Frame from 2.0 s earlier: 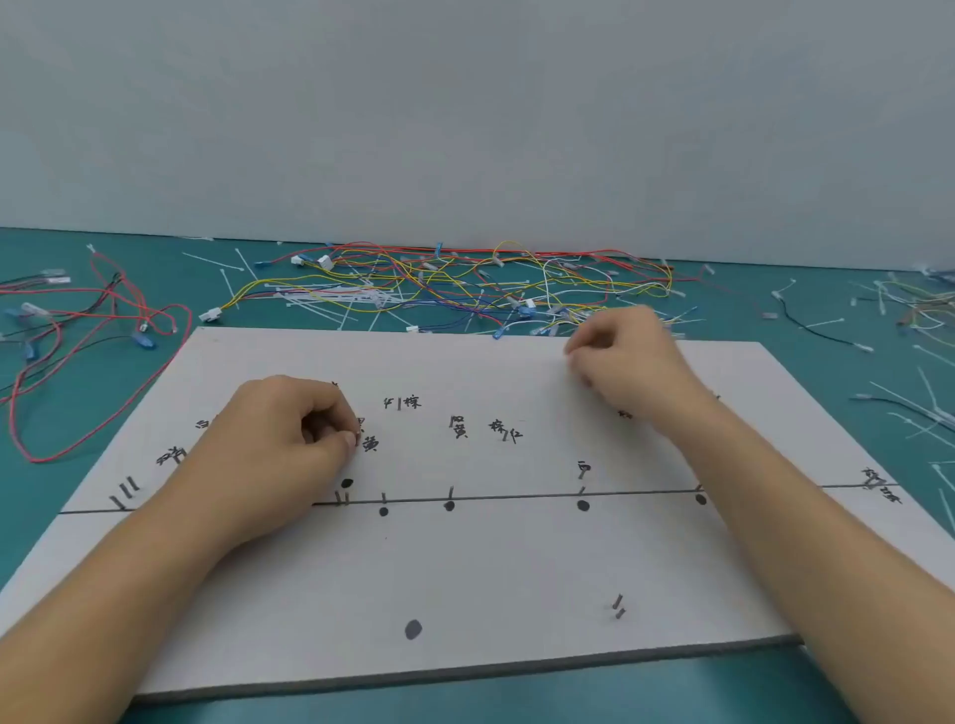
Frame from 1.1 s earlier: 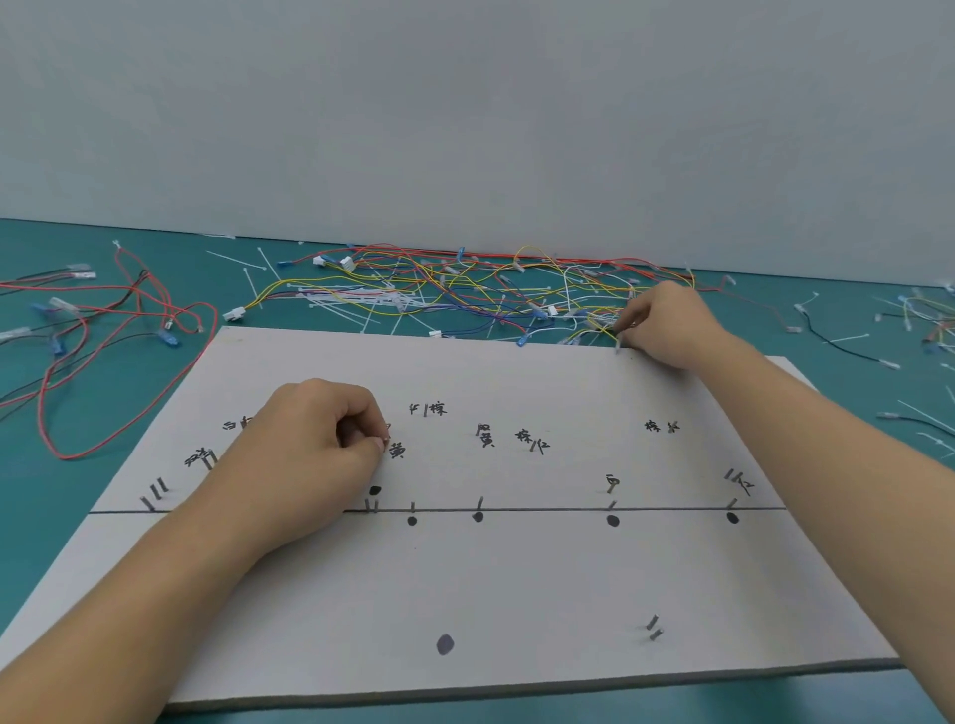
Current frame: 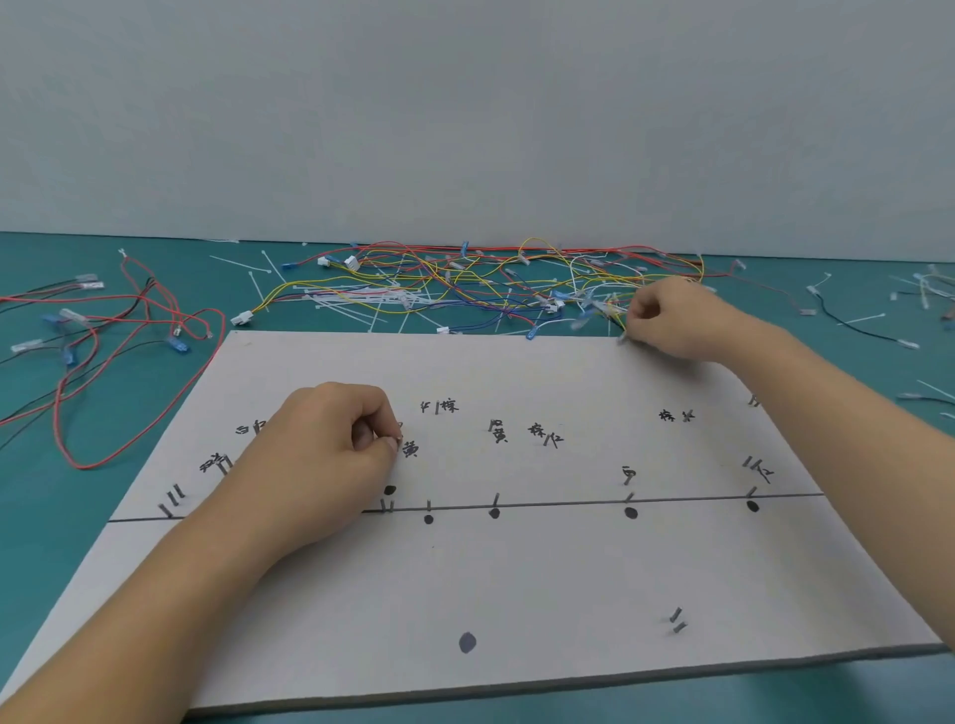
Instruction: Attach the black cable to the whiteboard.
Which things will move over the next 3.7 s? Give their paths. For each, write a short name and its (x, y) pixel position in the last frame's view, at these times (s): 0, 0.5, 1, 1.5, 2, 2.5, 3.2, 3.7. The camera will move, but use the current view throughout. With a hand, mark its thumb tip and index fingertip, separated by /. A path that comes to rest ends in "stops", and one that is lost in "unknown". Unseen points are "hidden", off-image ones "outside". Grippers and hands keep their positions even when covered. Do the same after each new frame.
short black cable with clear connectors: hidden hidden (696, 366) (700, 338) hidden hidden (522, 427) (438, 422)
left hand: (380, 438)/(393, 454) (381, 436)/(396, 451) (384, 433)/(410, 451) (384, 433)/(408, 448) (383, 432)/(409, 450) (381, 432)/(407, 450) (407, 375)/(415, 390) (427, 458)/(403, 481)
right hand: (633, 323)/(637, 333) (628, 305)/(650, 321) (617, 301)/(661, 323) (620, 318)/(635, 336) (631, 312)/(629, 308) (627, 292)/(631, 292) (490, 331)/(476, 325) (445, 379)/(444, 372)

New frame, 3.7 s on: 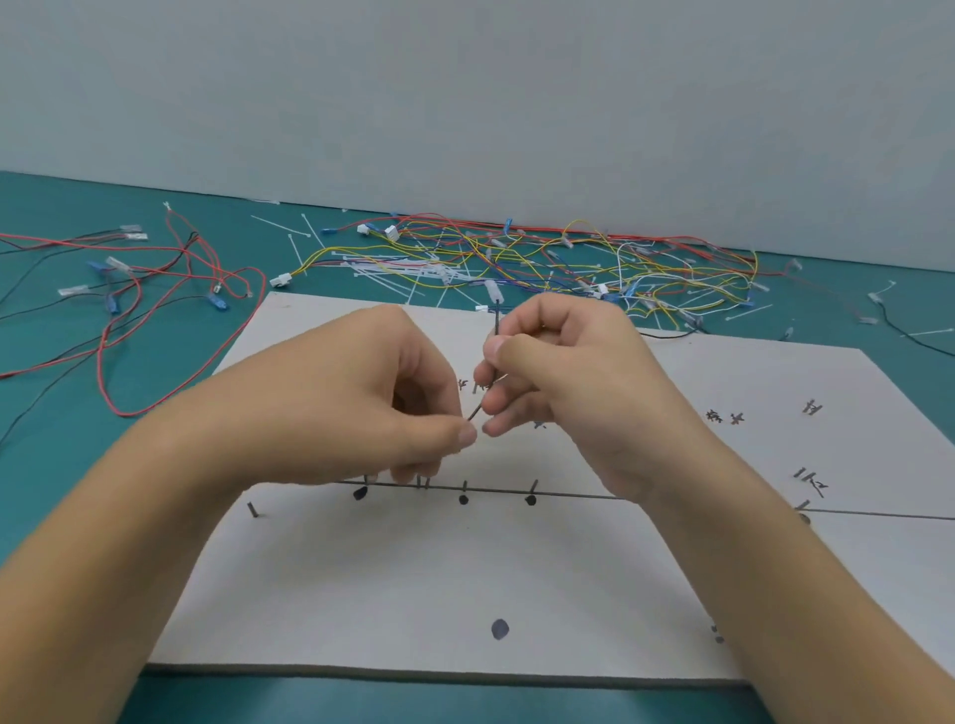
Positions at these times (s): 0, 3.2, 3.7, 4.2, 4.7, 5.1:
short black cable with clear connectors: (483, 400) (411, 538) (412, 528) (414, 514) (406, 514) (406, 514)
blue two-wire cable with white plug: (550, 293) (550, 293) (550, 293) (550, 293) (550, 293) (507, 266)
left hand: (471, 436)/(444, 457) (407, 557)/(354, 569) (450, 451)/(421, 457) (390, 362)/(349, 362) (407, 360)/(381, 376) (401, 354)/(374, 368)
right hand: (492, 357)/(493, 349) (383, 509)/(418, 473) (372, 575)/(436, 470) (372, 527)/(416, 452) (547, 289)/(514, 287) (536, 271)/(532, 274)

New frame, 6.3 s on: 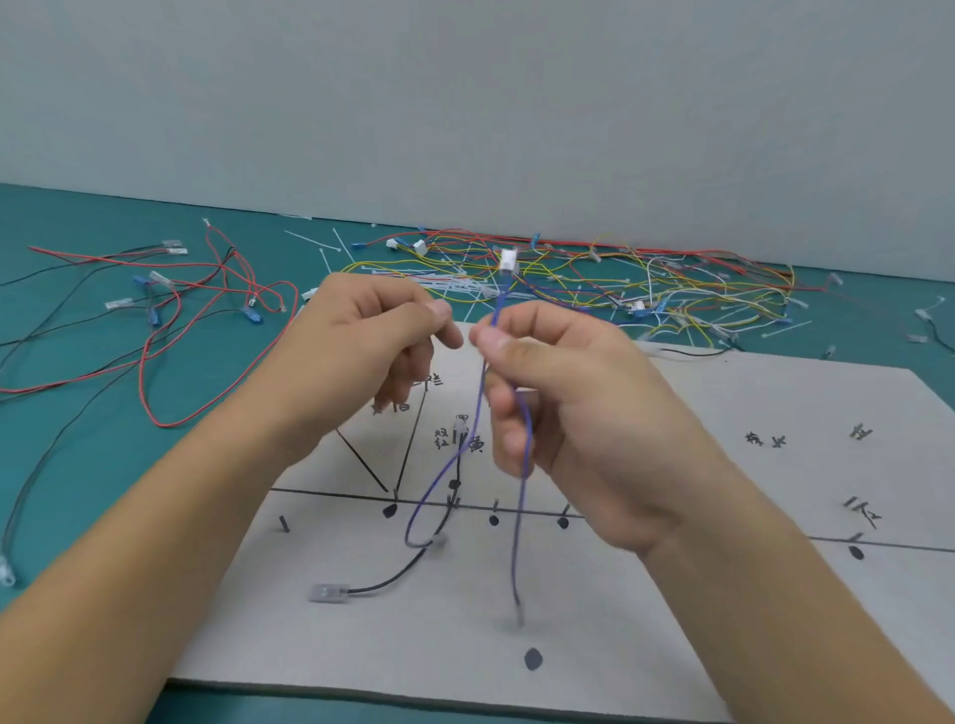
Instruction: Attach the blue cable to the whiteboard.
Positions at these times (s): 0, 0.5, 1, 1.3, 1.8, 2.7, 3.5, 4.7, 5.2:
blue two-wire cable with white plug: (488, 366) (469, 412) (456, 353) (472, 367) (423, 412) (431, 431) (425, 449) (419, 467) (412, 471)
left hand: (445, 304)/(455, 346) (464, 337)/(464, 356) (429, 308)/(445, 327) (432, 331)/(442, 346) (409, 343)/(414, 349) (406, 386)/(418, 376) (417, 427)/(424, 416) (412, 436)/(408, 448) (411, 454)/(409, 467)
right hand: (474, 332)/(480, 344) (457, 382)/(447, 398) (467, 383)/(440, 389) (480, 390)/(454, 377) (447, 438)/(430, 413) (464, 463)/(436, 476) (445, 506)/(428, 469) (433, 507)/(428, 480) (429, 548)/(406, 538)

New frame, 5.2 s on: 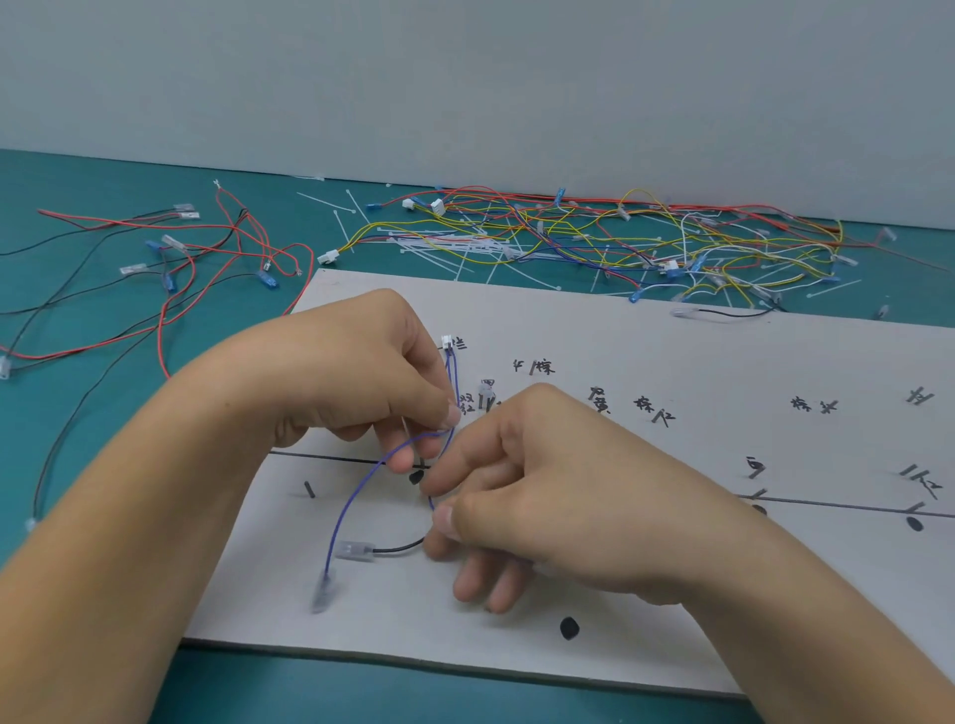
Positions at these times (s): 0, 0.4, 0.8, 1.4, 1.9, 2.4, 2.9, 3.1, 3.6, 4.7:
blue two-wire cable with white plug: (445, 434) (428, 452) (437, 463) (431, 504) (436, 534) (437, 501) (409, 491) (409, 479) (413, 464) (413, 464)
thin white zip tie: (409, 437) hidden hidden hidden (406, 479) (344, 462) (287, 446) (263, 439) hidden hidden
left hand: (436, 420)/(434, 434) (434, 433)/(448, 447) (424, 450)/(432, 450) (427, 482)/(440, 462) (455, 525)/(454, 468) (447, 556)/(450, 494) (328, 500)/(337, 470) (330, 426)/(309, 402) (325, 384)/(310, 380) (302, 394)/(299, 390)
right hand: (458, 516)/(435, 506) (476, 502)/(437, 501) (459, 485)/(453, 451) (420, 493)/(424, 468) (457, 472)/(434, 457) (469, 459)/(433, 453) (423, 466)/(417, 476) (424, 459)/(421, 474) (435, 461)/(433, 477) (434, 463)/(433, 475)

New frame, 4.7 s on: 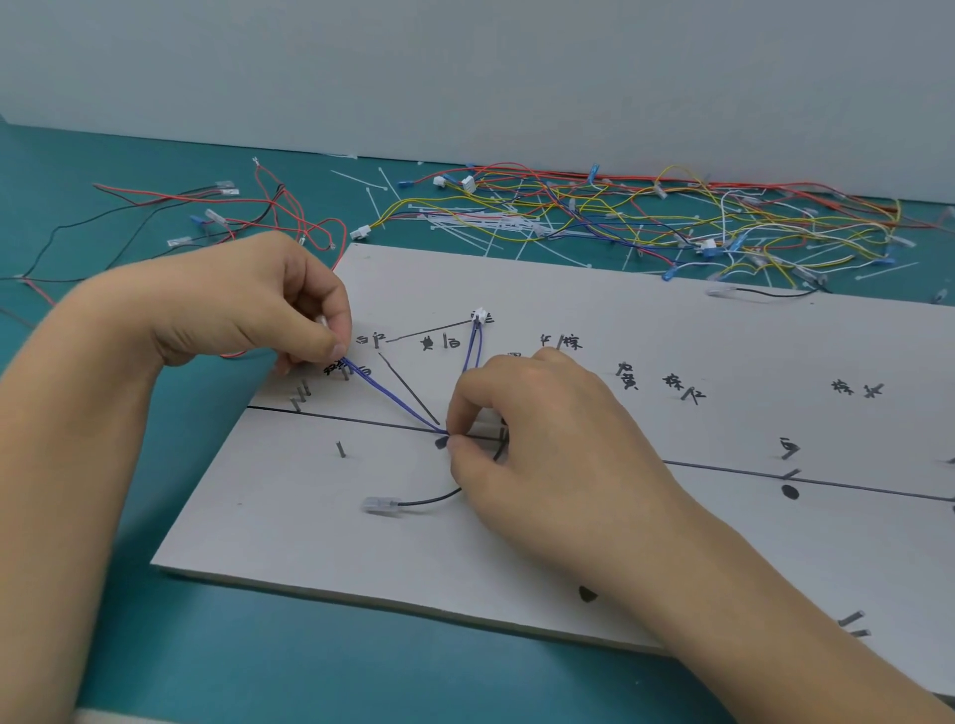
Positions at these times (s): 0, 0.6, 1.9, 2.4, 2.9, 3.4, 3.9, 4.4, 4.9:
blue two-wire cable with white plug: (439, 430) (438, 430) (437, 433) (436, 433) (439, 433) (435, 433) (413, 423) (442, 432) (442, 432)
thin white zip tie: hidden hidden hidden (339, 290) (356, 291) (359, 285) hidden hidden hidden
left hand: (334, 360)/(331, 356) (340, 368)/(337, 362) (327, 379)/(352, 347) (348, 326)/(394, 318) (341, 311)/(401, 316) (351, 309)/(403, 311) (363, 314)/(408, 311) (365, 312)/(410, 309) (366, 311)/(404, 316)
right hand: (459, 427)/(458, 439) (455, 429)/(458, 442) (461, 422)/(443, 422) (451, 433)/(429, 414) (448, 439)/(428, 421) (448, 435)/(431, 420) (443, 444)/(419, 419) (726, 290)/(685, 260) (552, 413)/(513, 395)

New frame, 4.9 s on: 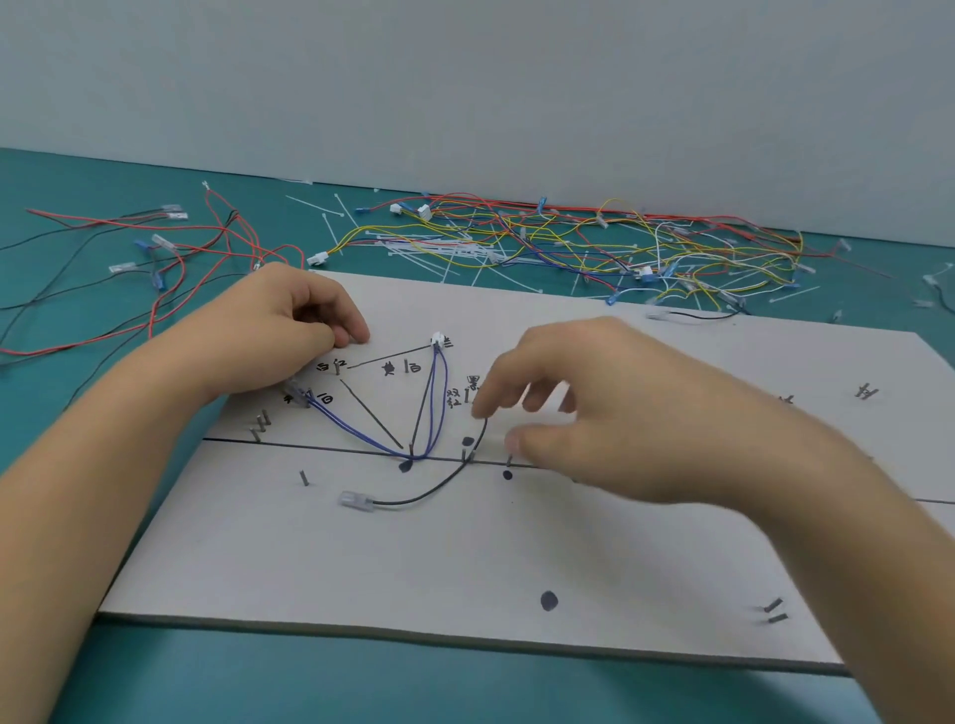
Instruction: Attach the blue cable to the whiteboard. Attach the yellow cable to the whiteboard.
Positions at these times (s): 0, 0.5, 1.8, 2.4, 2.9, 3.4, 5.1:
yellow and white cable with blue connector: hidden hidden hidden hidden (703, 232) (726, 287) (443, 465)
left hand: (327, 338)/(366, 342) (327, 337)/(373, 335) (325, 337)/(366, 337) (314, 335)/(363, 328) (314, 336)/(359, 334) (320, 333)/(368, 325) (457, 428)/(467, 478)
right hand: (511, 433)/(474, 417) (513, 446)/(463, 438) (481, 451)/(466, 436) (696, 300)/(665, 291) (707, 238)/(697, 239) (631, 234)/(620, 242) (501, 373)/(496, 376)

